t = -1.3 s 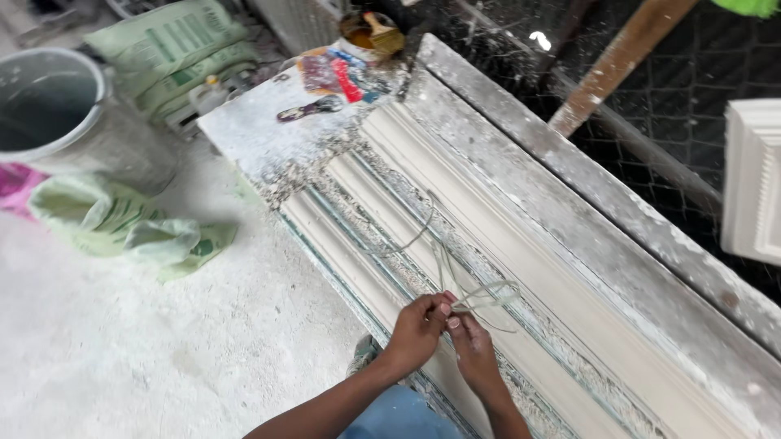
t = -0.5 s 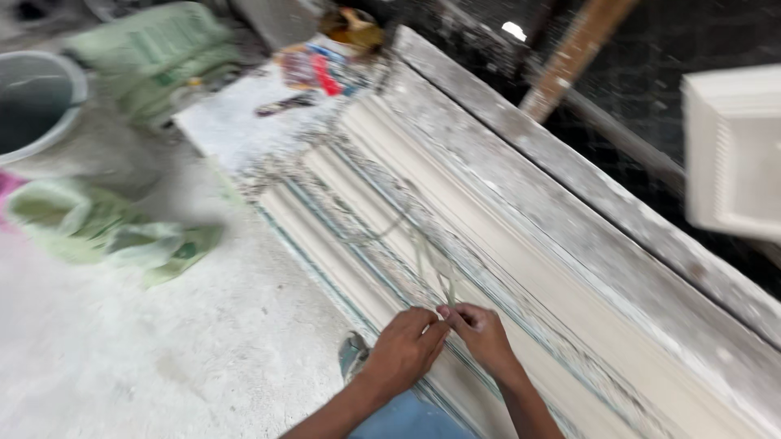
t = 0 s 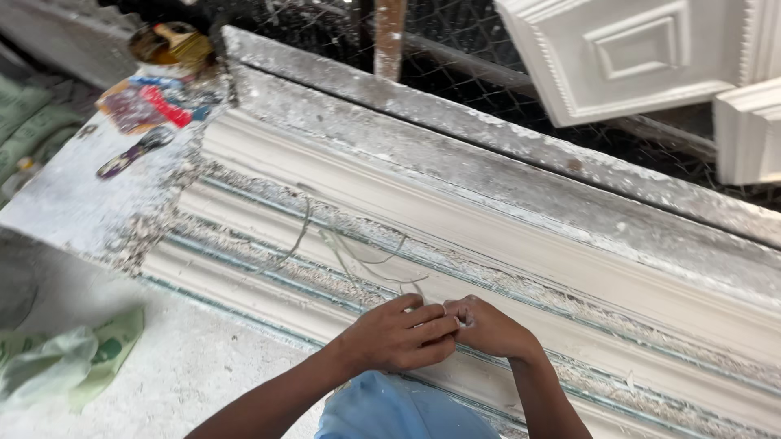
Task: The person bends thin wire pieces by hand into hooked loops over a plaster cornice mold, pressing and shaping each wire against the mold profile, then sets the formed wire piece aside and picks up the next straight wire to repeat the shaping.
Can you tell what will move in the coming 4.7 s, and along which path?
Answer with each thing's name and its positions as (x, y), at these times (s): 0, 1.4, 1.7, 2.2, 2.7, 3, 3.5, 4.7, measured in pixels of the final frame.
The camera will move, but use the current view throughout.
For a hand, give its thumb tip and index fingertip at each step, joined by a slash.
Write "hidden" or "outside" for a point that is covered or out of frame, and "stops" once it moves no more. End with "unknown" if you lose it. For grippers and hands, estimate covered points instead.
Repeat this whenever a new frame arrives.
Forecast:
thin pale green wire: (444, 310) (449, 293) (446, 296) (445, 289) (455, 295) (455, 295) (454, 293) (430, 303)
left hand: (444, 340)/(445, 339) (444, 299)/(447, 290) (442, 301)/(446, 298) (442, 291)/(444, 292) (457, 300)/(457, 292) (456, 301)/(458, 288) (444, 301)/(447, 311) (428, 282)/(440, 281)
right hand: (446, 333)/(438, 331) (451, 294)/(457, 292) (451, 293)/(448, 288) (448, 297)/(449, 290) (466, 295)/(466, 292) (481, 289)/(480, 285) (463, 305)/(458, 306) (441, 333)/(453, 335)

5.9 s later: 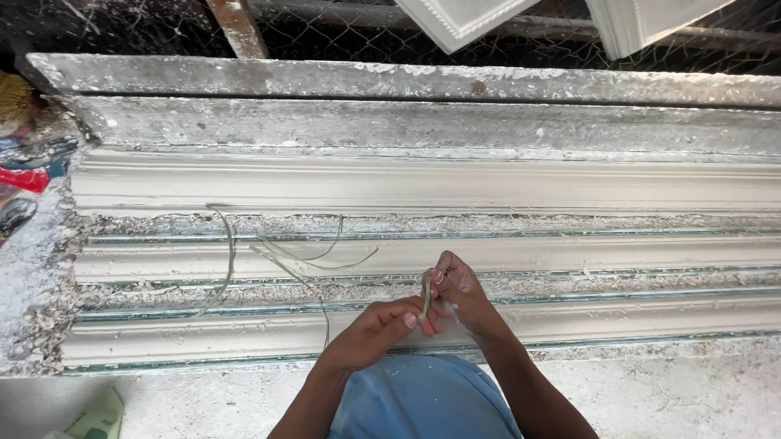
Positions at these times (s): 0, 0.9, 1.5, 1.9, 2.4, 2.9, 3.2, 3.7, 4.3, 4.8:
thin pale green wire: (426, 296) (406, 282) (399, 283) (379, 267) (378, 282) (375, 294) (369, 287) (365, 283) (396, 260) (396, 260)
thin pale green wire: (312, 287) (312, 287) (312, 287) (312, 287) (312, 287) (312, 287) (312, 287) (312, 287) (298, 285) (384, 285)
left hand: (412, 320)/(425, 333) (411, 294)/(402, 299) (409, 302)/(420, 316) (367, 261)/(384, 260) (395, 289)/(392, 290) (396, 308)/(407, 315) (393, 286)/(388, 287) (380, 290)/(372, 276) (328, 293)/(324, 291) (383, 316)/(392, 300)
right hand: (439, 272)/(444, 277) (431, 276)/(438, 275) (439, 276)/(440, 277) (426, 279)/(431, 281) (417, 294)/(423, 290) (427, 276)/(429, 278) (417, 292)/(423, 288) (414, 266)/(412, 269) (421, 241)/(431, 221) (390, 270)/(374, 266)

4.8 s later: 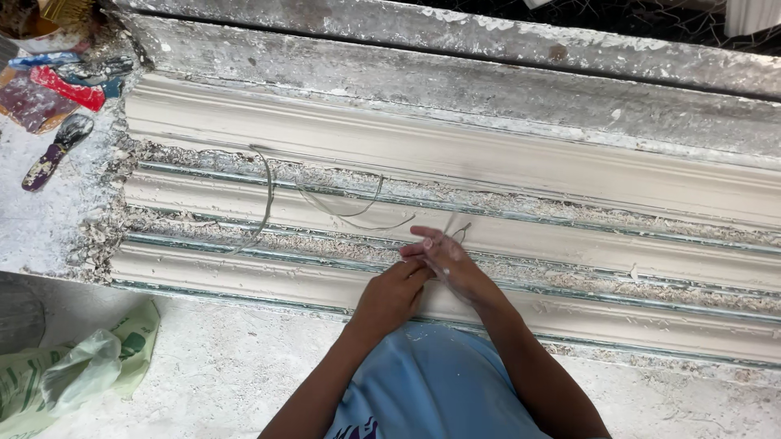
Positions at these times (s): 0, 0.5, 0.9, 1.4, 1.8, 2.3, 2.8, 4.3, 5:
thin pale green wire: (425, 256) (440, 281) (448, 260) (442, 261) (438, 259) (447, 242) (451, 240) (443, 266) (453, 252)
left hand: (419, 287)/(431, 272) (427, 287)/(446, 277) (440, 265)/(448, 275) (436, 259)/(442, 275) (418, 269)/(429, 246) (420, 255)/(424, 251) (439, 263)/(439, 262) (435, 249)/(441, 259) (446, 257)/(449, 249)
right hand: (432, 240)/(415, 234) (471, 224)/(459, 234) (452, 236)/(437, 243) (440, 243)/(422, 250) (435, 259)/(430, 263) (475, 241)/(461, 228) (445, 248)/(431, 246) (445, 261)/(451, 254) (455, 253)/(459, 249)

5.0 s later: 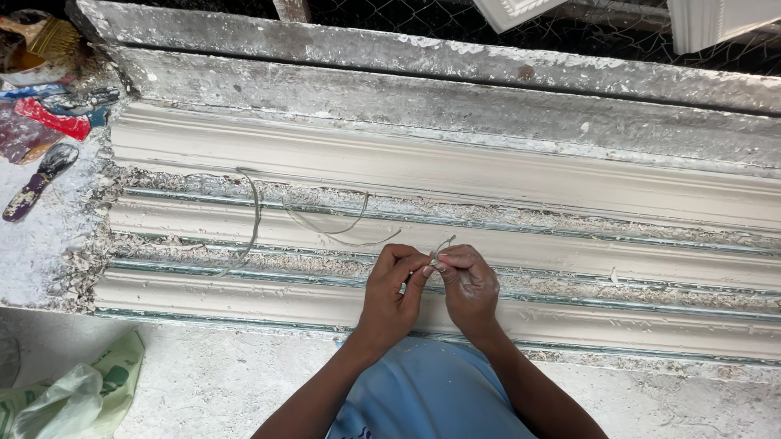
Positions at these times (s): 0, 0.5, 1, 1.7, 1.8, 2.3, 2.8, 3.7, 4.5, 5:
thin pale green wire: (433, 262) (428, 264) (426, 262) (427, 261) (427, 257) (426, 264) (415, 264) (435, 265) (418, 285) (407, 268)
left hand: (429, 268)/(432, 260) (418, 260)/(424, 268) (422, 261)/(422, 262) (428, 271)/(424, 254) (420, 265)/(416, 256) (416, 271)/(420, 271) (407, 261)/(412, 269) (408, 279)/(423, 282) (394, 300)/(406, 307) (371, 258)/(387, 265)
right hand: (439, 264)/(442, 260) (428, 265)/(430, 258) (427, 262)/(425, 258) (445, 254)/(443, 252) (447, 253)/(447, 245) (433, 269)/(423, 262) (422, 272)/(426, 273) (459, 254)/(456, 259) (435, 257)/(442, 260) (432, 271)/(442, 277)

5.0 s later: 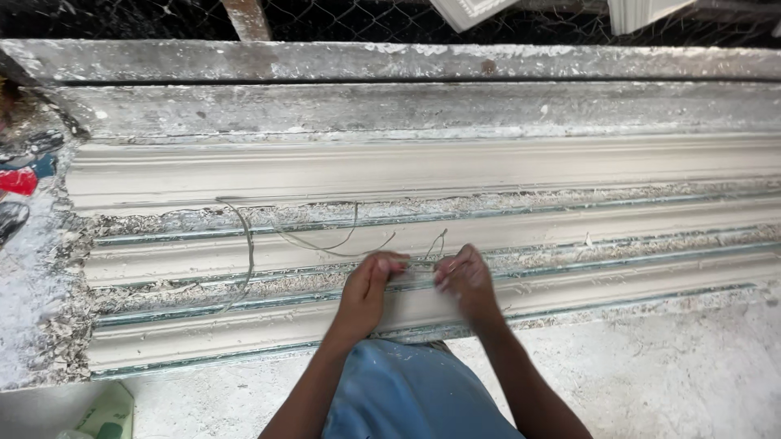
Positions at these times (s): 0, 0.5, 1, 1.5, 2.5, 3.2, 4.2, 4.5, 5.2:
thin pale green wire: (421, 268) (423, 298) (415, 302) (389, 294) (428, 257) stops
thin pale green wire: (338, 254) (338, 254) (338, 254) (338, 254) (347, 249) (403, 271) (396, 250) (391, 276) (419, 255)
left hand: (389, 265)/(404, 269) (409, 295)/(402, 300) (386, 307)/(402, 319) (380, 263)/(373, 264) (372, 254)/(371, 246) (390, 279)/(398, 280) (385, 265)/(382, 254) (370, 288)/(384, 277) (393, 273)/(391, 273)
right hand: (442, 266)/(451, 269) (434, 288)/(443, 290) (432, 284)/(438, 286) (406, 301)/(413, 301) (437, 238)/(434, 234) (414, 250)/(402, 262) (399, 244)/(389, 257) (393, 282)/(396, 291) (397, 260)/(382, 257)

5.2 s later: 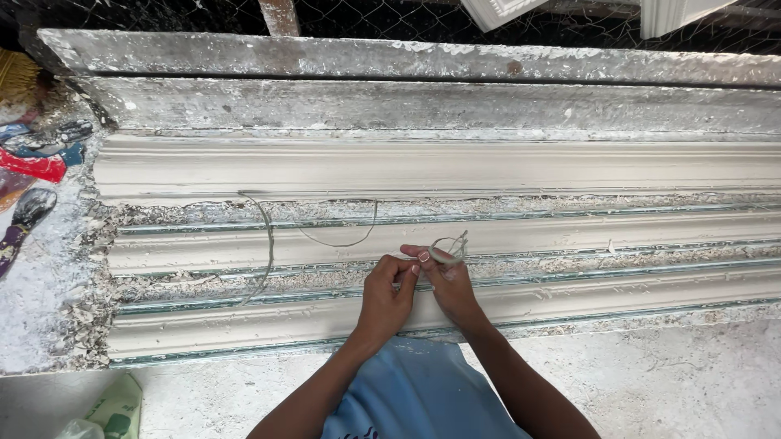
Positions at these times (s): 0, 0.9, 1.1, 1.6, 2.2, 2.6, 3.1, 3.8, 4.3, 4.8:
thin pale green wire: (441, 254) (435, 292) (433, 277) (432, 270) (433, 259) (427, 263) (428, 262) (421, 267) (430, 258) (436, 270)
left hand: (418, 269)/(415, 268) (431, 303)/(437, 299) (424, 281)/(430, 275) (423, 265)/(426, 267) (428, 268)/(429, 257) (422, 270)/(430, 270) (424, 265)/(426, 266) (427, 271)/(428, 258) (418, 267)/(422, 267) (419, 272)/(421, 292)
right hand: (422, 256)/(405, 253) (440, 304)/(432, 305) (430, 280)/(432, 280) (434, 268)/(443, 262) (435, 263)/(439, 261) (431, 267)/(433, 260) (430, 266)/(431, 260) (436, 265)/(435, 261) (432, 271)/(434, 239) (459, 264)/(460, 282)

